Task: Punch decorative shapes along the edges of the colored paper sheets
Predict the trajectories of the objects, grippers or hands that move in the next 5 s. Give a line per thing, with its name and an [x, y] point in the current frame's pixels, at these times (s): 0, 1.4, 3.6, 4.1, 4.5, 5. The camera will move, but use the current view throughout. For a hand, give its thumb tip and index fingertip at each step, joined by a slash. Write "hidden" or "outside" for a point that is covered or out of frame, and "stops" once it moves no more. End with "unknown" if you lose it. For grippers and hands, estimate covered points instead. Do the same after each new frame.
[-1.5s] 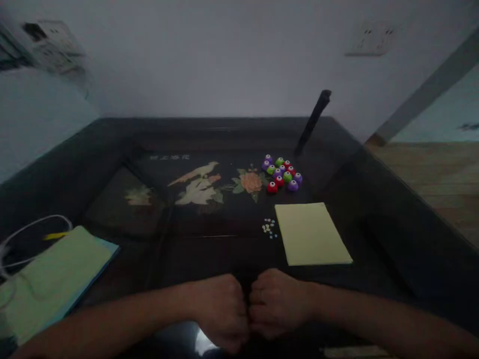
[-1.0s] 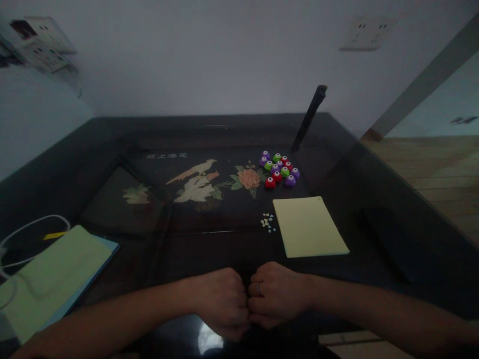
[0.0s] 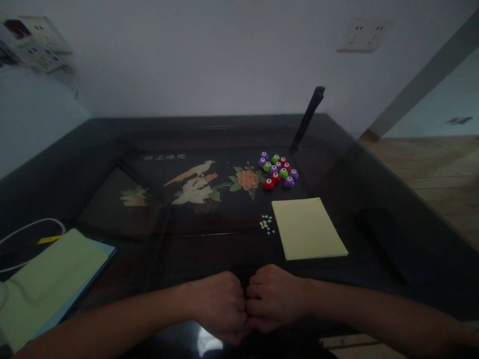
left hand: [242, 329]/[229, 324] [245, 327]/[229, 323] [250, 321]/[238, 324] [249, 320]/[238, 323] [250, 321]/[239, 321] [261, 317]/[251, 311]
right hand: [245, 327]/[254, 311] [246, 327]/[254, 312] [400, 224]/[427, 238] [395, 218]/[421, 247] [415, 215]/[416, 222] [313, 185]/[311, 186]

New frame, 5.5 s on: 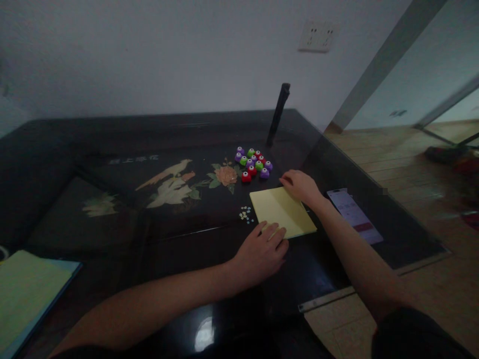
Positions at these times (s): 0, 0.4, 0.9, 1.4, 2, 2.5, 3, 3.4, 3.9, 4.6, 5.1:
yellow paper sheet: [281, 211] [283, 211] [284, 211] [292, 209] [308, 209] [313, 211] [307, 204] [220, 213] [201, 227] [204, 229] [207, 234]
stack of colored paper sheets: [281, 212] [283, 212] [284, 212] [292, 210] [308, 209] [313, 211] [307, 204] [220, 214] [201, 228] [204, 230] [207, 235]
left hand: [285, 259]/[286, 244] [282, 260]/[286, 243] [282, 260]/[286, 244] [278, 240]/[287, 219] [280, 212]/[280, 201] [278, 213]/[281, 206] [278, 215]/[281, 205] [203, 220]/[201, 204] [185, 234]/[182, 224] [186, 235]/[186, 227] [185, 234]/[173, 213]
right hand: [280, 180]/[282, 183] [279, 185]/[287, 190] [283, 189]/[288, 189] [305, 194]/[306, 187] [319, 220]/[328, 200] [313, 223]/[319, 213] [313, 219]/[317, 207] [269, 226]/[263, 219] [271, 223]/[267, 224] [260, 230]/[255, 231] [270, 151]/[270, 150]

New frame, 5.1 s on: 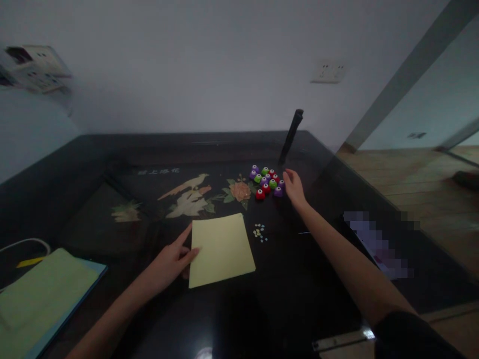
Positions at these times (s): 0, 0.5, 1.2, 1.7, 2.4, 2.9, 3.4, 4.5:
bunch of red, green and purple craft punches: [267, 182] [265, 180] [248, 177] [234, 187] [225, 190] [227, 194] [227, 191] [237, 190]
left hand: [202, 247]/[189, 224] [268, 200]/[269, 176] [255, 194]/[252, 168] [237, 201]/[235, 175] [217, 175]/[220, 170] [226, 173]/[234, 175] [221, 170]/[229, 170] [248, 188]/[251, 179]
right hand: [284, 171]/[283, 169] [274, 165]/[267, 166] [247, 163]/[243, 163] [229, 172]/[225, 170] [221, 188]/[220, 177] [219, 209]/[223, 183] [219, 202]/[225, 179] [226, 238]/[231, 217]

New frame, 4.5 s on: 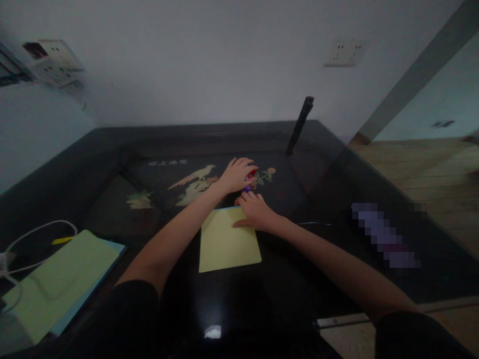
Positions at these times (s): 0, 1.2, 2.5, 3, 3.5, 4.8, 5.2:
yellow paper sheet: [228, 238] [229, 236] [239, 235] stops
stack of colored paper sheets: [228, 239] [230, 237] [239, 236] stops
left hand: [253, 179]/[257, 170] [210, 267]/[218, 257] [219, 263]/[229, 254] [222, 264]/[232, 252] [216, 255]/[225, 242] [219, 240]/[223, 224] [218, 263]/[230, 257]
right hand: [232, 226]/[237, 207] [232, 211]/[239, 208] [227, 215]/[229, 208] [229, 214]/[230, 207] [249, 198]/[244, 196] [268, 209]/[262, 207] [260, 217]/[250, 208]

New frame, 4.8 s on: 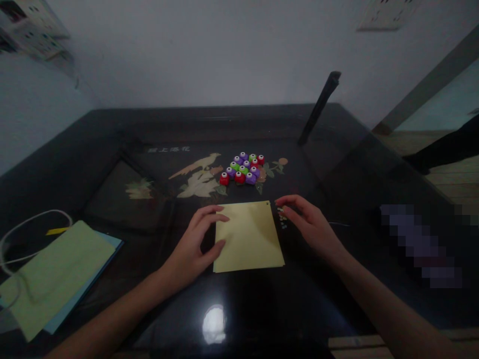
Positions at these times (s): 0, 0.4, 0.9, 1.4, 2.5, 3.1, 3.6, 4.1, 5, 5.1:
yellow paper sheet: [247, 235] [248, 235] [249, 233] [247, 232] [247, 232] [247, 232] [246, 232] [245, 231] [238, 228] [235, 225]
left hand: [225, 241]/[230, 223] [222, 265]/[236, 259] [226, 263]/[239, 260] [212, 219]/[213, 226] [211, 214]/[214, 208] [214, 218]/[220, 217] [224, 211]/[224, 197] [227, 217]/[226, 199] [219, 205]/[216, 202] [216, 203]/[214, 201]
right hand: [282, 207]/[275, 204] [271, 215]/[259, 203] [272, 215]/[259, 204] [298, 199]/[309, 210] [299, 211]/[319, 220] [296, 212]/[315, 221] [294, 212]/[311, 220] [294, 211]/[311, 219] [270, 183]/[267, 180] [256, 178]/[254, 174]

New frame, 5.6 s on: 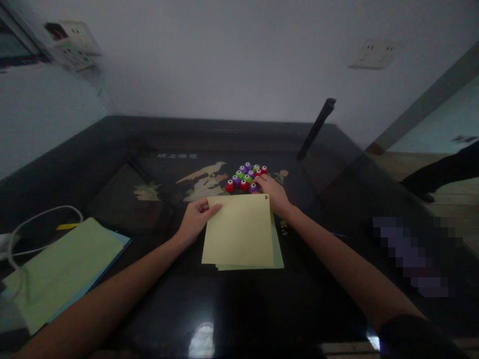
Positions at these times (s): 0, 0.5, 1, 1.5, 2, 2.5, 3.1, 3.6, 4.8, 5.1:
yellow paper sheet: [239, 230] [249, 239] [247, 246] [247, 247] stops
purple craft punch: [254, 188] [299, 205] [293, 215] [288, 220] [288, 221] [285, 223] stops
left hand: [223, 205]/[223, 204] [229, 213]/[229, 213] [232, 220]/[228, 219] [232, 220]/[227, 223] [233, 222]/[227, 224] [235, 223]/[229, 224] stops
right hand: [253, 191]/[251, 185] [291, 212]/[292, 199] [292, 218]/[287, 206] [286, 224]/[284, 215] [284, 226]/[284, 216] [282, 228]/[281, 217] [279, 230]/[278, 217] stops

